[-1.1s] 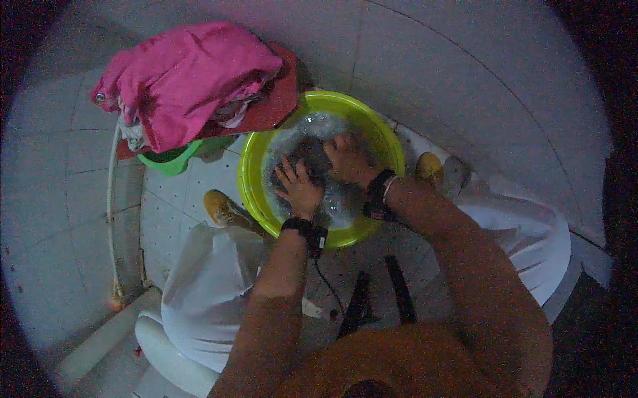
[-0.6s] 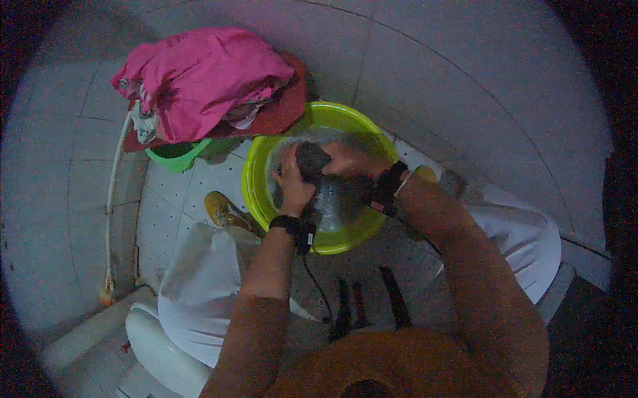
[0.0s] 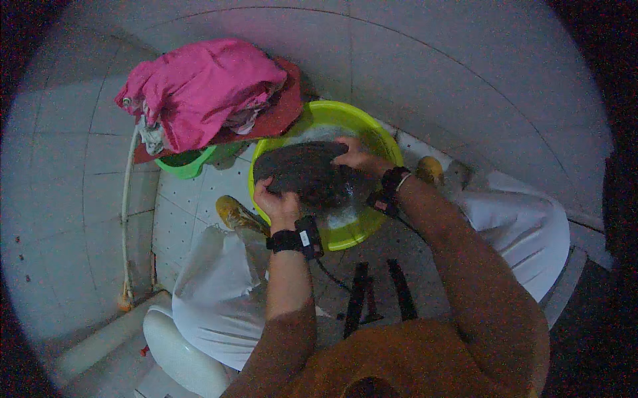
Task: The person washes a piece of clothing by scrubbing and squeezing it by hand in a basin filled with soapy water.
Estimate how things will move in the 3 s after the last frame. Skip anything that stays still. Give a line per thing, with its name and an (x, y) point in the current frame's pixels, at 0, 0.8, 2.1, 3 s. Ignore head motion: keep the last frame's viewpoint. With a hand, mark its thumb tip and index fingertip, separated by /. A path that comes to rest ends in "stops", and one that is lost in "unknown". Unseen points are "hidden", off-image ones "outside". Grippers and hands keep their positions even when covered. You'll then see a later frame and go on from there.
dark gray wet garment: (304, 173) (319, 179) (311, 176) (301, 176)
left hand: (273, 179)/(272, 161) (291, 172)/(309, 162) (268, 180)/(270, 162) (272, 166)/(289, 156)
right hand: (332, 168)/(329, 149) (301, 169)/(307, 148) (341, 168)/(336, 150) (283, 177)/(287, 155)

